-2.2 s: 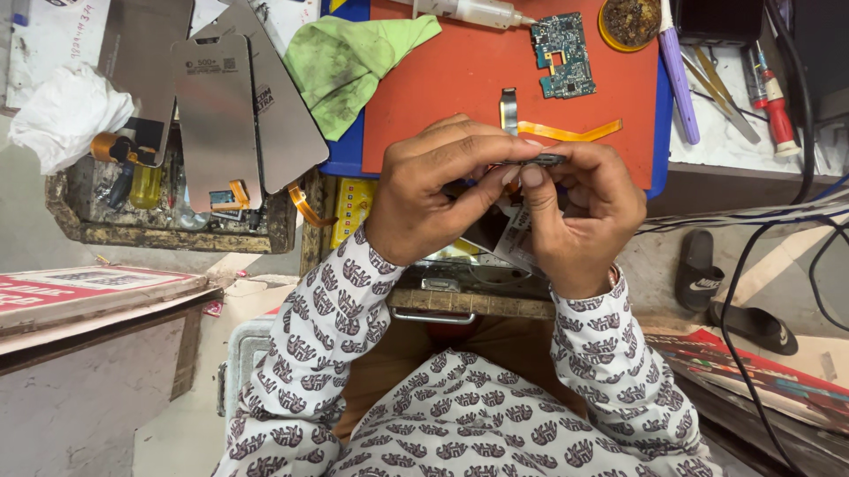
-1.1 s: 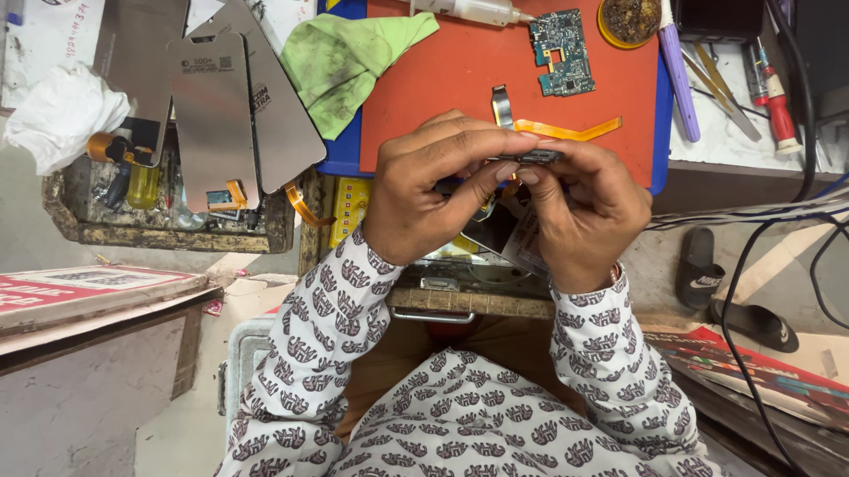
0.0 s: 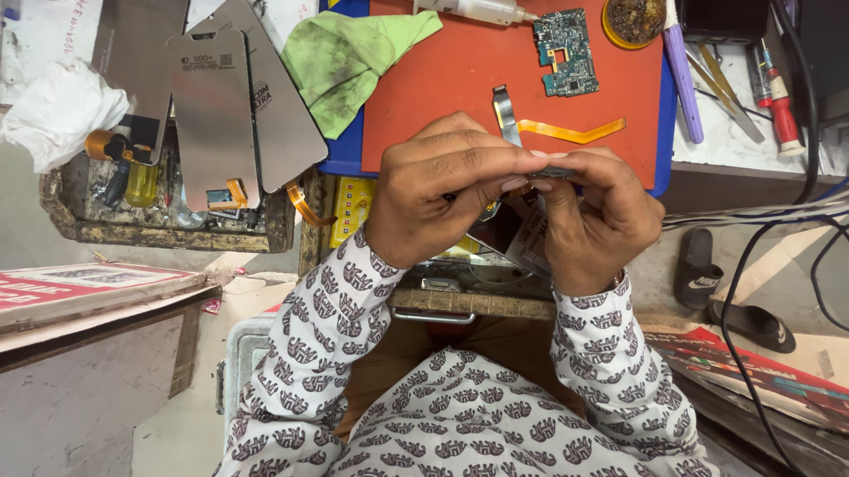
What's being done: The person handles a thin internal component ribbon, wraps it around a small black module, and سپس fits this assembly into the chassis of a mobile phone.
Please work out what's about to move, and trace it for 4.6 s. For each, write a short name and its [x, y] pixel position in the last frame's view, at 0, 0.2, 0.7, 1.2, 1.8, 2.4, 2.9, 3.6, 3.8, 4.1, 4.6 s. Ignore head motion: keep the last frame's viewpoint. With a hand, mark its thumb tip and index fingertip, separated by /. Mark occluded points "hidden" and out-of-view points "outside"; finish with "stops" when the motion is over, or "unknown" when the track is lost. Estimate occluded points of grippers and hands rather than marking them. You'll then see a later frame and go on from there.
small black phone module: [544, 172] [552, 172] [553, 166] [544, 172] [536, 166] [521, 151] [571, 163] [502, 145] [499, 136] [511, 135] [502, 140]
left hand: [508, 177]/[537, 154] [495, 170]/[538, 155] [515, 181]/[545, 150] [515, 178]/[539, 153] [519, 178]/[529, 149] [513, 169]/[521, 129] [566, 192]/[588, 131] [502, 164]/[507, 95] [503, 156]/[501, 85] [500, 141]/[509, 101] [498, 148]/[496, 104]
right hand: [542, 166]/[565, 156] [541, 167]/[565, 157] [537, 168]/[568, 157] [534, 175]/[555, 172] [532, 174]/[554, 165] [541, 159]/[568, 153] [589, 185]/[609, 180] [518, 164]/[535, 141] [516, 152]/[534, 140] [520, 149]/[535, 135] [521, 147]/[532, 132]

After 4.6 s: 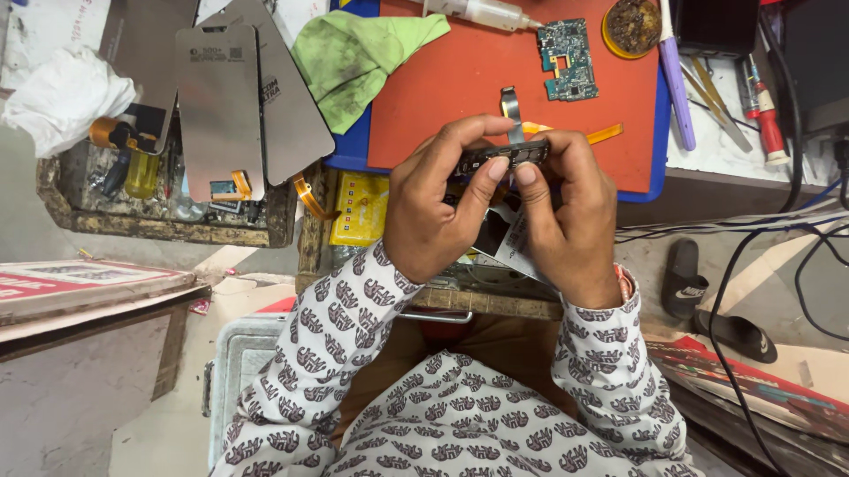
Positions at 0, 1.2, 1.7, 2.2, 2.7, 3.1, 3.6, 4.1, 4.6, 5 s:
small black phone module: [504, 155] [504, 157] [514, 161] [522, 165] [519, 163] [524, 166] [519, 158] [478, 188] [470, 233] [483, 247]
left hand: [501, 162]/[500, 123] [501, 161]/[497, 140] [504, 169]/[507, 149] [507, 169]/[514, 149] [503, 166]/[510, 146] [505, 169]/[513, 151] [505, 165]/[505, 142] [474, 195]/[467, 175] [503, 286]/[477, 193] [467, 253]/[461, 207]
right hand: [521, 161]/[531, 148] [522, 164]/[534, 114] [516, 171]/[533, 126] [518, 169]/[531, 160] [512, 176]/[527, 155] [517, 169]/[528, 160] [503, 184]/[548, 129] [483, 214]/[524, 190] [483, 222]/[499, 207] [478, 236]/[491, 216]

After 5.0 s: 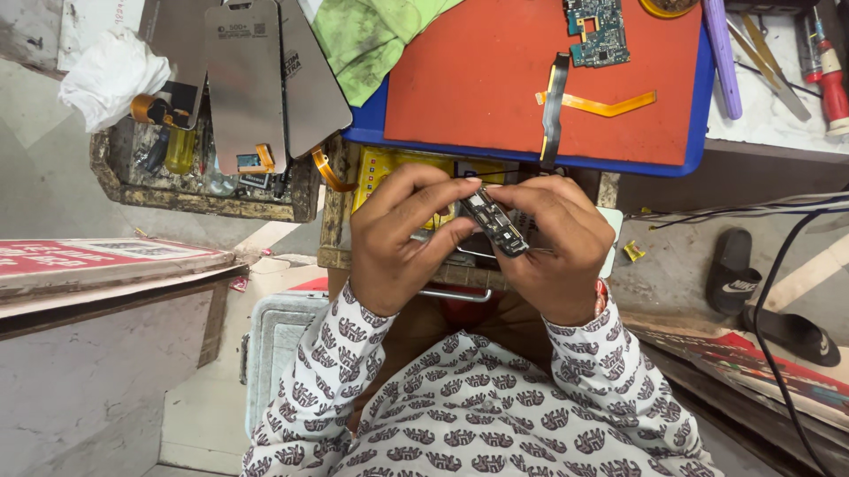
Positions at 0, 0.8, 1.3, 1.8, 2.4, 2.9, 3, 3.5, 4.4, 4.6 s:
small black phone module: [494, 220] [507, 225] [499, 223] [496, 226] [507, 221] [524, 195] [525, 192] [526, 192] [465, 236] [468, 240]
left hand: [476, 226]/[470, 178] [474, 221]/[475, 189] [463, 222]/[476, 193] [448, 223]/[467, 200] [463, 216]/[465, 189] [497, 221]/[486, 163] [497, 218]/[481, 164] [494, 210]/[477, 163] [460, 246]/[456, 194] [465, 249]/[462, 197]
right hand: [489, 210]/[502, 187] [484, 220]/[498, 196] [507, 217]/[496, 199] [504, 218]/[492, 201] [499, 223]/[515, 197] [539, 201]/[541, 170] [541, 201]/[543, 169] [539, 201]/[550, 171] [477, 232]/[512, 237] [480, 230]/[516, 241]

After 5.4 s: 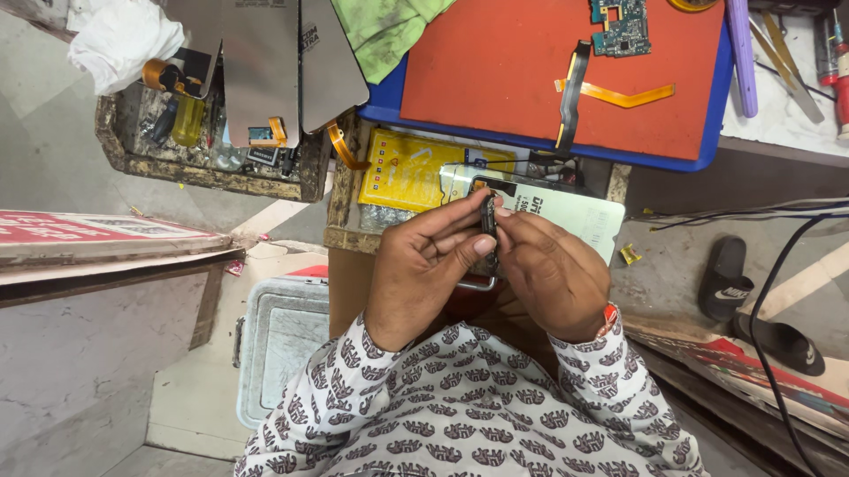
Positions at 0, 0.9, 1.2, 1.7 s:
left hand: [487, 242]/[485, 191] [491, 244]/[488, 190] [492, 243]/[491, 189] [479, 225]/[479, 173]
right hand: [498, 229]/[523, 251] [503, 229]/[525, 244] [511, 227]/[535, 241] [539, 209]/[565, 209]

